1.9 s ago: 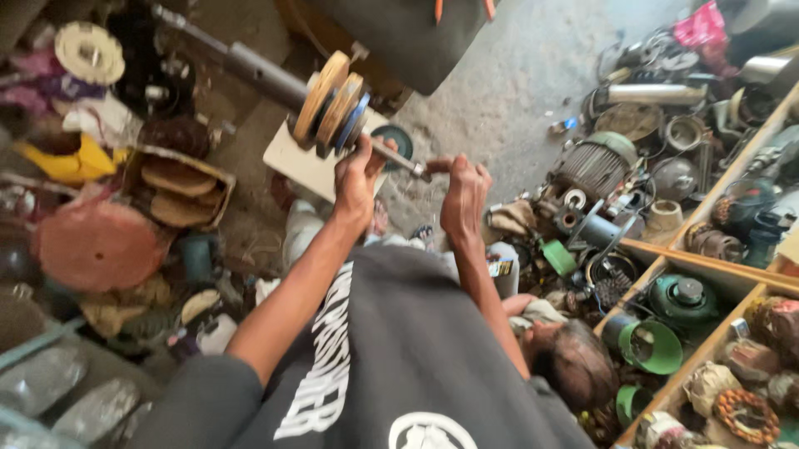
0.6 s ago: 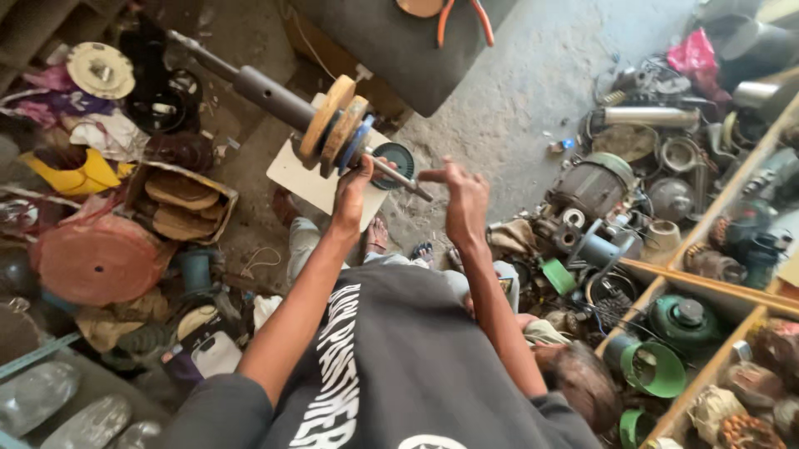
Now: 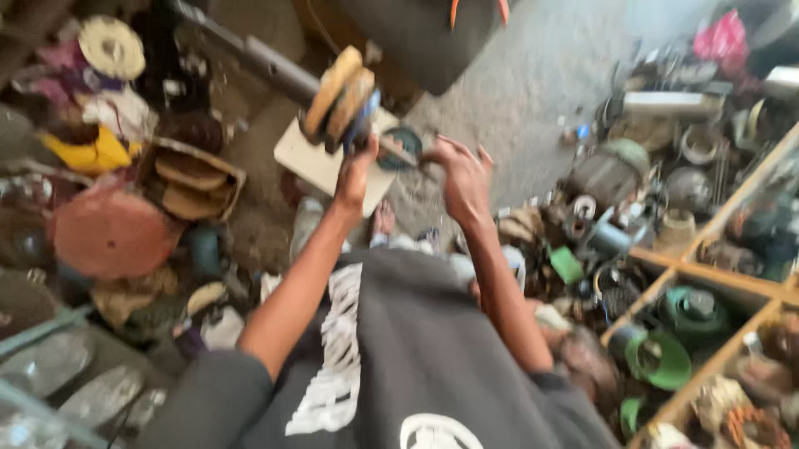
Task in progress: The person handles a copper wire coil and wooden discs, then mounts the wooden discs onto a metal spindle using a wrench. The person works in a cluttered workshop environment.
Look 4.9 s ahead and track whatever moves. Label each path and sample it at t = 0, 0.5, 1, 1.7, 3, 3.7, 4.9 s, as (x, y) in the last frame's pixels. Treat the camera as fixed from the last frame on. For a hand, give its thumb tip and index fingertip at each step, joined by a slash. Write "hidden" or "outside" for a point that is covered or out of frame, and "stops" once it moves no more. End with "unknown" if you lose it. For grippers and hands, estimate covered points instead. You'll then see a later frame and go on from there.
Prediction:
small metal nut: (413, 160) (413, 167) (403, 178) (409, 163) (400, 156) (396, 152) (391, 150)
right hand: (442, 155)/(424, 165) (441, 151)/(424, 159) (442, 156)/(422, 168) (431, 170)/(421, 170) (430, 151)/(416, 152) (422, 155)/(414, 158) (407, 152)/(399, 151)

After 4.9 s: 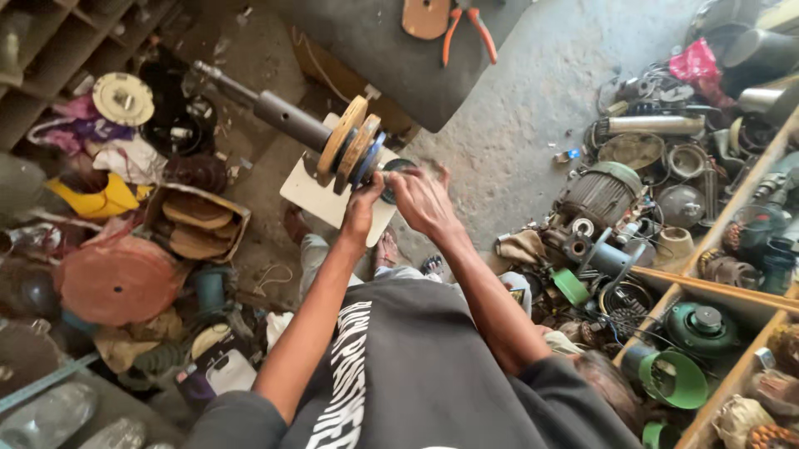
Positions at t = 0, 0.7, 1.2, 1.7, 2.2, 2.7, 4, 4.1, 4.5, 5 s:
hand-crank spindle with wooden discs: (345, 141) (345, 141) (345, 141) (345, 141) (345, 141) (353, 135) (343, 118) (341, 112) (341, 105) (358, 100)
small metal nut: (388, 178) (387, 178) (383, 183) (383, 166) (376, 174) (393, 162) (391, 159) (393, 160) (399, 159) hidden
left hand: (376, 180)/(390, 178) (374, 177)/(390, 178) (375, 183)/(387, 180) (376, 180)/(387, 178) (370, 181)/(382, 177) (379, 187)/(325, 155) (370, 171)/(337, 149) (370, 170)/(336, 149) (368, 172)/(338, 142) (308, 155)/(296, 132)
right hand: (404, 180)/(396, 179) (410, 175)/(400, 173) (409, 171)/(402, 165) (408, 173)/(402, 169) (395, 174)/(392, 177) (397, 176)/(403, 160) (393, 165)/(400, 160) (395, 162)/(399, 164) (403, 155)/(399, 164) (410, 165)/(419, 137)

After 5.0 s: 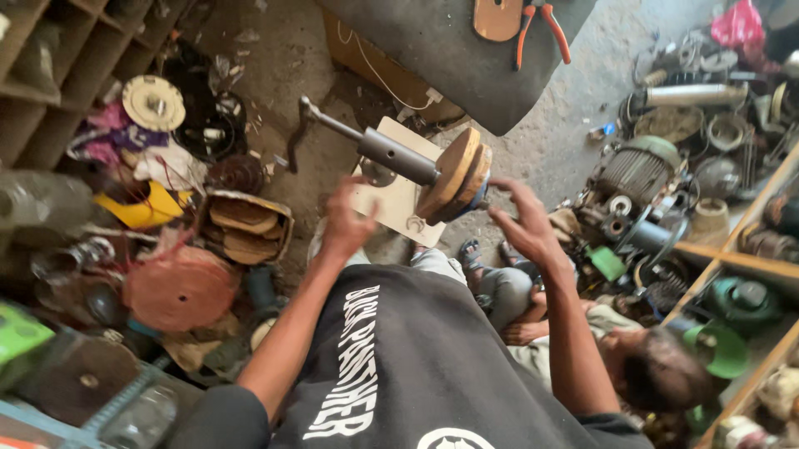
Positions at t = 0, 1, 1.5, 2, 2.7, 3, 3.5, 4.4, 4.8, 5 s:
hand-crank spindle with wooden discs: (449, 175) (465, 174) (478, 178) (477, 182) (487, 189) (490, 187) (485, 187) (462, 199) (461, 198) (461, 187)
small metal nut: hidden hidden (527, 197) (526, 199) (526, 203) (526, 205) (526, 208) (543, 190) stops
steel open-ended wrench: (416, 227) (416, 227) (416, 227) (416, 227) (416, 227) (416, 227) (416, 227) (416, 227) (438, 238) (450, 243)
left hand: (380, 202)/(366, 178) (348, 97)/(343, 94) (347, 100)/(343, 106) (347, 105)/(346, 98) (360, 107)/(353, 111) (361, 107)/(353, 113) (364, 105)/(352, 108) (362, 115)/(358, 110) (367, 106)/(354, 112) (362, 103)/(357, 107)
right hand: (484, 211)/(491, 180) (493, 215)/(515, 176) (503, 212)/(514, 196) (507, 212)/(510, 197) (488, 235)/(506, 159) (488, 238)/(509, 159) (508, 220)/(513, 204) (439, 220)/(440, 219) (431, 217)/(442, 209) (448, 245)/(447, 244)

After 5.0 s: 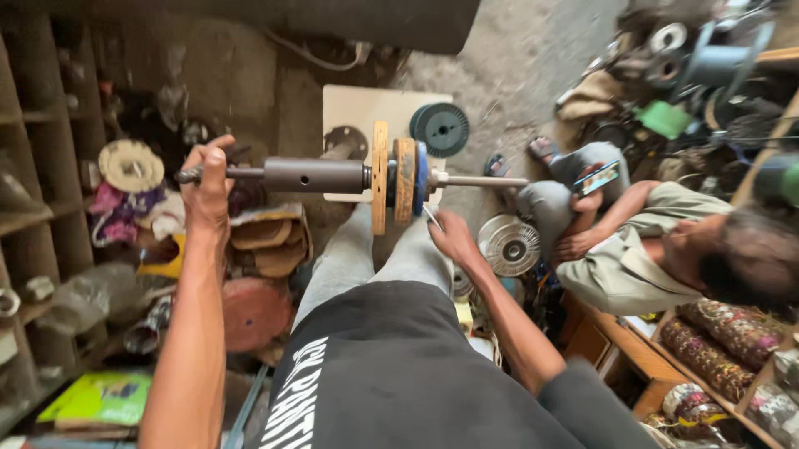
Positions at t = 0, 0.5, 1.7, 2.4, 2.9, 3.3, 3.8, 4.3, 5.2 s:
hand-crank spindle with wooden discs: (385, 178) (373, 141) (382, 162) (368, 178) (376, 183) (382, 176) (375, 156) (364, 177) (369, 146)
small metal nut: (441, 180) (441, 180) (407, 188) (446, 173) (434, 184) (417, 189) (412, 186) (406, 184) hidden
steel open-ended wrench: (432, 218) (452, 214) (474, 189) (481, 184) (485, 235) (487, 151) (479, 108) (570, 156) (500, 247)
left hand: (215, 152)/(226, 151) (207, 135)/(219, 145) (209, 149)/(220, 144) (203, 162)/(214, 167) (203, 165)/(208, 148) (207, 162)/(209, 143) (217, 175)/(209, 160) (82, 143)/(129, 98) (182, 169)/(204, 162)
right hand: (429, 222)/(431, 219) (457, 261)/(461, 246) (484, 195)/(490, 169) (478, 171)/(489, 179) (506, 281)/(509, 286) (507, 111)/(508, 138) (506, 34)/(494, 48) (628, 145)/(637, 122) (535, 236)/(543, 230)

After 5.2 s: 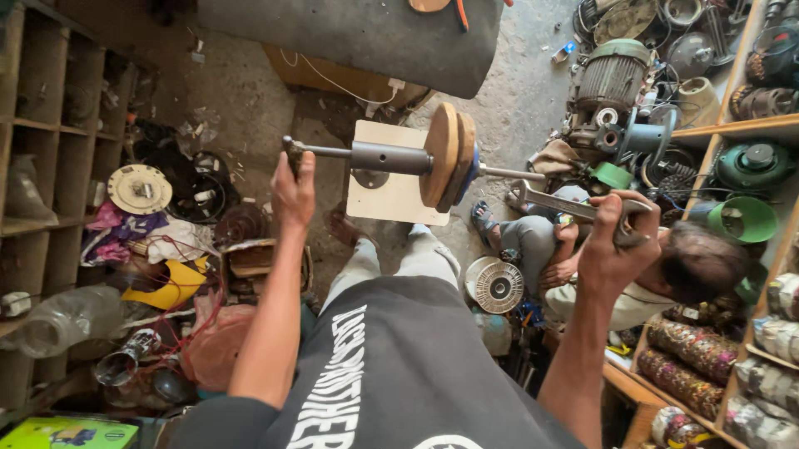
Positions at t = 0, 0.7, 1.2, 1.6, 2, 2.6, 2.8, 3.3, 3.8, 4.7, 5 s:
hand-crank spindle with wooden discs: (442, 157) (453, 142) (445, 135) (441, 147) (445, 155) (420, 169) stops
small metal nut: hidden (492, 152) (488, 143) (473, 177) stops
steel open-ended wrench: (577, 211) (542, 149) (513, 80) (603, 94) (595, 95) (467, 13) (443, 32) stops
blue spool of copper wire: (469, 164) (469, 164) (469, 164) (469, 164) (469, 164) (469, 164) (469, 164) (469, 164) (481, 189) (279, 331) (229, 360)
left hand: (298, 155)/(300, 158) (293, 165)/(295, 186) (292, 166)/(291, 187) (261, 175)/(285, 180) (278, 119)/(286, 110) (287, 210)/(280, 194) (312, 238)/(312, 225) (347, 298)/(340, 293) (356, 293)/(349, 288) (271, 300)/(320, 275) (194, 312)/(299, 299)
right hand: (610, 194)/(611, 195) (566, 120)/(593, 117) (532, 19)/(547, 7) (654, 42)/(677, 38) (648, 43)/(663, 42) (497, 36)/(500, 36) (467, 55)/(474, 46) (497, 157)/(493, 155) (464, 206)/(473, 192) (309, 371)/(310, 350) (303, 340)/(308, 318)

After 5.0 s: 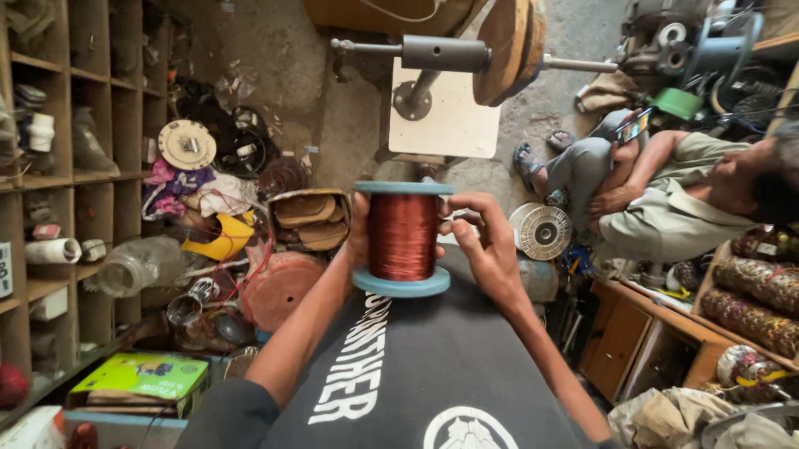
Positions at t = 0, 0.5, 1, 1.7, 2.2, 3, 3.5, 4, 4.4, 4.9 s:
blue spool of copper wire: (402, 238) (420, 213) (437, 191) (433, 194) (430, 191) (431, 191) (429, 186) (393, 134) (414, 200) (416, 194)
left hand: (354, 204)/(435, 197) (420, 200)/(428, 187) (434, 184)/(431, 158) (425, 177)/(431, 160) (419, 177)/(428, 158) (415, 176)/(423, 156) (417, 171)/(425, 159) (357, 135)/(385, 114) (373, 198)/(420, 144) (387, 179)/(419, 165)
right hand: (457, 224)/(456, 206) (463, 199)/(467, 201) (478, 165)/(475, 164) (463, 168)/(464, 168) (463, 166)/(460, 161) (449, 179)/(451, 161) (444, 199)/(440, 191) (446, 241)/(442, 233) (538, 159)/(542, 159) (741, 219)/(747, 224)

